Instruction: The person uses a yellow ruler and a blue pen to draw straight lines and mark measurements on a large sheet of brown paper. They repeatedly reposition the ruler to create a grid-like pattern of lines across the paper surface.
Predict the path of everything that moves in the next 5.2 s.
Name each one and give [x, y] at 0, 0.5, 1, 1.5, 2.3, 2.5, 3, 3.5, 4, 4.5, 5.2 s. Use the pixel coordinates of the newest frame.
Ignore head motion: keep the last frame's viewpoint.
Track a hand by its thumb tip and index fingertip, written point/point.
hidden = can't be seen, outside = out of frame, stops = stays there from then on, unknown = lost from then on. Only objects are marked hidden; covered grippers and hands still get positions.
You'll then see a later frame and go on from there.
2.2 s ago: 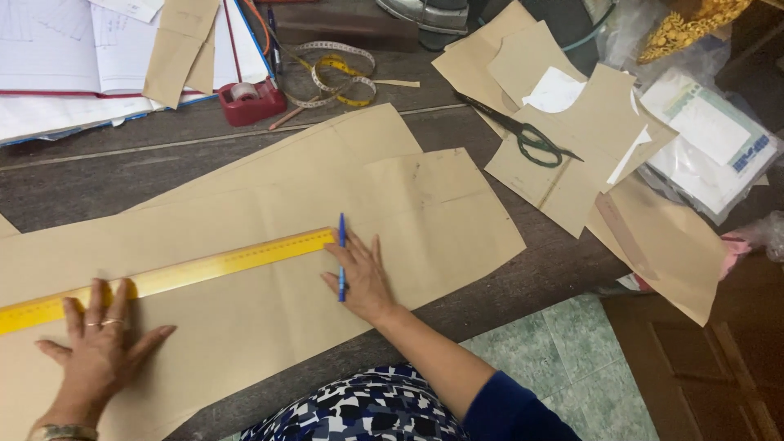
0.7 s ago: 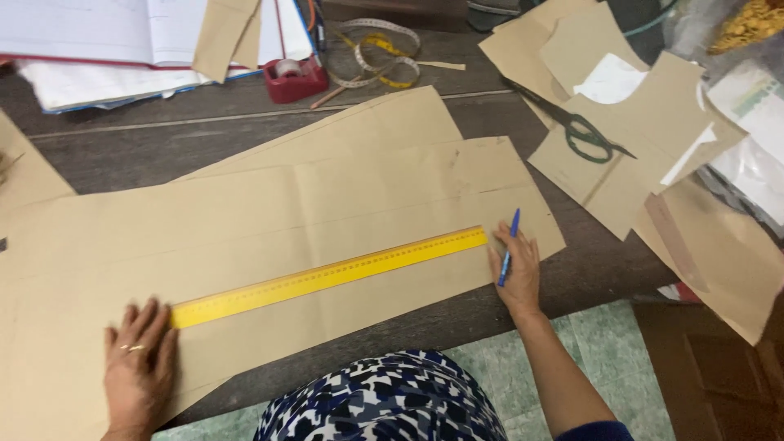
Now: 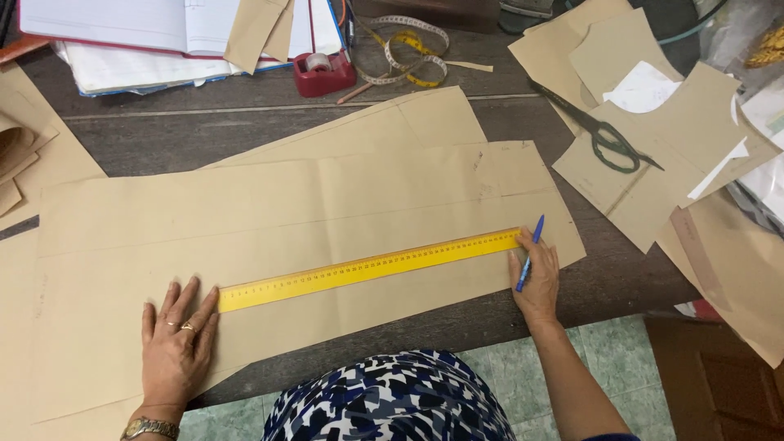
yellow ruler: [372, 267] [380, 274] [399, 277] [428, 261] [437, 253] [439, 252] [450, 252] [436, 237] [439, 224] [430, 232] [436, 231]
blue pen: [529, 254] [538, 257] [554, 259] [568, 258] [595, 252] [598, 252] [602, 253] [591, 244] [589, 236] [549, 244] [553, 242]
left hand: [214, 320]/[216, 290] [225, 330]/[227, 300] [253, 326]/[255, 299] [282, 326]/[285, 273] [295, 305]/[291, 269] [300, 298]/[291, 269] [306, 296]/[296, 274] [322, 272]/[284, 250] [326, 255]/[291, 235] [324, 278]/[310, 252] [330, 279]/[323, 252]
right hand: [511, 256]/[516, 240] [522, 256]/[527, 240] [540, 254]/[546, 243] [552, 251]/[568, 244] [577, 249]/[582, 239] [579, 251]/[583, 239] [586, 252]/[586, 241] [578, 245]/[575, 232] [576, 239]/[573, 225] [533, 249]/[537, 230] [539, 246]/[540, 230]

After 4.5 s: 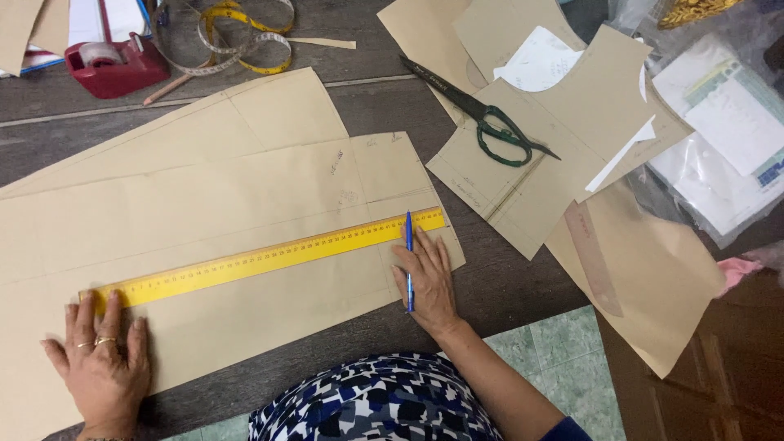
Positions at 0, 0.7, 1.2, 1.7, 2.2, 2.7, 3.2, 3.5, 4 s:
yellow ruler: [267, 258] [274, 258] [288, 257] [289, 257] [281, 258] [276, 257] [283, 257] [288, 256] [289, 257]
left hand: [139, 323]/[115, 296] [146, 324]/[130, 295] [152, 326]/[142, 301] [152, 326]/[140, 300] [153, 326]/[139, 299] [150, 322]/[139, 297] [151, 323]/[141, 298] [155, 322]/[145, 297] [156, 322]/[148, 297]

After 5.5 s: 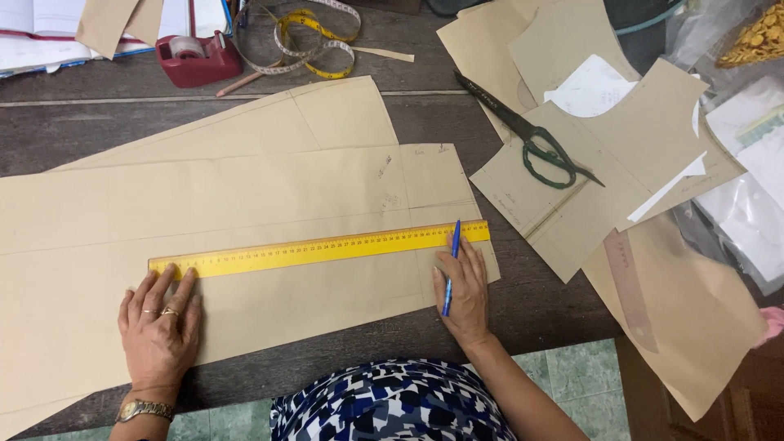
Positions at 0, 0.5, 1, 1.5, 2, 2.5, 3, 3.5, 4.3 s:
blue pen: [451, 268] [452, 269] [452, 270] [451, 269] [452, 268] [452, 270] [452, 269] [450, 268] [428, 285]
left hand: [195, 297]/[192, 274] [198, 300]/[193, 273] [200, 298]/[198, 274] [196, 298]/[191, 275] [195, 299]/[192, 275] [201, 297]/[198, 274] [186, 287]/[190, 278] [171, 267]/[177, 271] [172, 262]/[268, 272]
right hand: [435, 271]/[437, 255] [437, 272]/[436, 256] [436, 273]/[436, 258] [436, 272]/[436, 255] [435, 272]/[436, 255] [436, 272]/[436, 257] [436, 272]/[436, 257] [435, 271]/[434, 259] [402, 286]/[400, 273]

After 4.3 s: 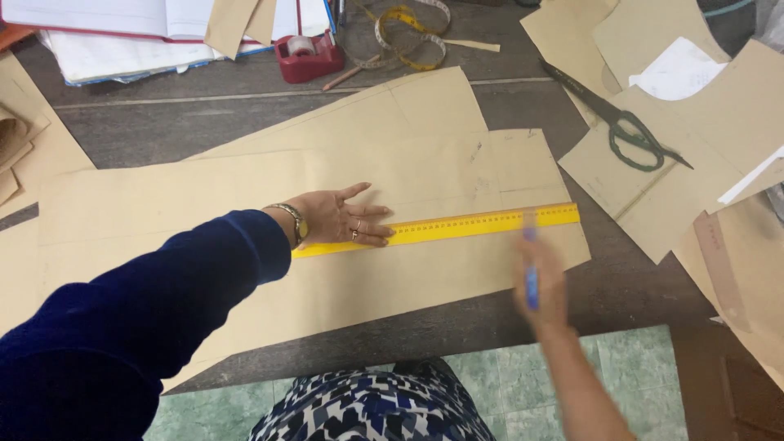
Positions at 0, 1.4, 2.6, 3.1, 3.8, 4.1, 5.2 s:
yellow ruler: [426, 230] [423, 229] [424, 229] [386, 234] [197, 260] [197, 259] [188, 254]
blue pen: [530, 260] [408, 268] [609, 232] [525, 240] [360, 269] stops
left hand: [297, 238]/[380, 247] [293, 237]/[375, 245] [312, 238]/[382, 241] [271, 274]/[286, 247] [76, 306]/[61, 271] [71, 304]/[50, 274] unknown
right hand: [503, 261]/[501, 249] [393, 265]/[385, 257] [602, 226]/[593, 209] [512, 243]/[510, 222] [351, 277]/[342, 256] [353, 273]/[346, 255] [348, 268]/[344, 253]

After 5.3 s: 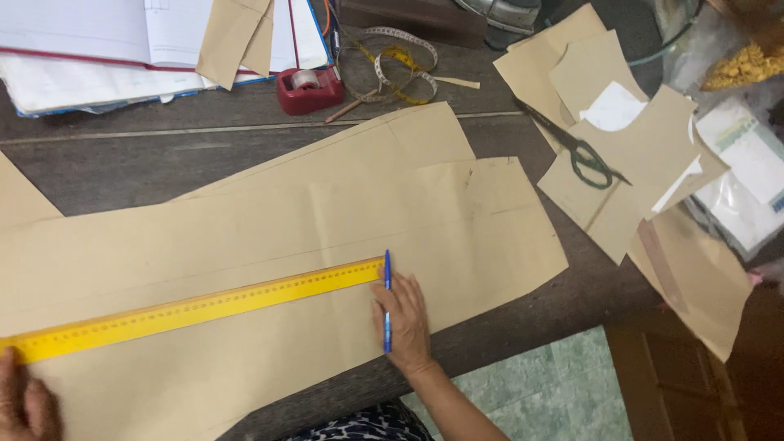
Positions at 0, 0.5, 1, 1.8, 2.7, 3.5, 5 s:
yellow ruler: [196, 311] [187, 313] [186, 313] [206, 310] [200, 311] [218, 328] [195, 310]
blue pen: [387, 301] [322, 321] [323, 319] [330, 317] [331, 316] [344, 320] [334, 313]
left hand: [31, 386]/[9, 352] [32, 388]/[1, 355] [21, 397]/[4, 361] [92, 398]/[77, 352] [128, 387]/[118, 343] [129, 399]/[131, 368] [128, 385]/[109, 337]
right hand: [375, 302]/[371, 288] [309, 322]/[308, 304] [308, 320]/[309, 302] [315, 320]/[314, 303] [317, 318]/[316, 303] [332, 311]/[331, 307] [321, 313]/[319, 299]

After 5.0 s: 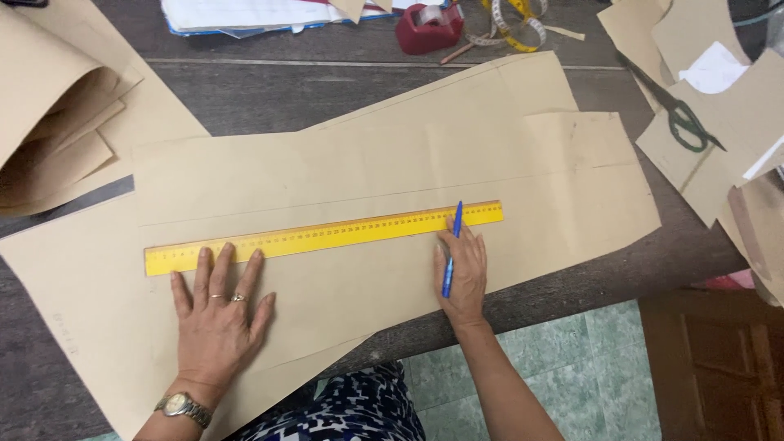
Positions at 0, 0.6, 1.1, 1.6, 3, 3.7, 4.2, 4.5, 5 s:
yellow ruler: [328, 236] [328, 237] [328, 237] [344, 235] [328, 236] stops

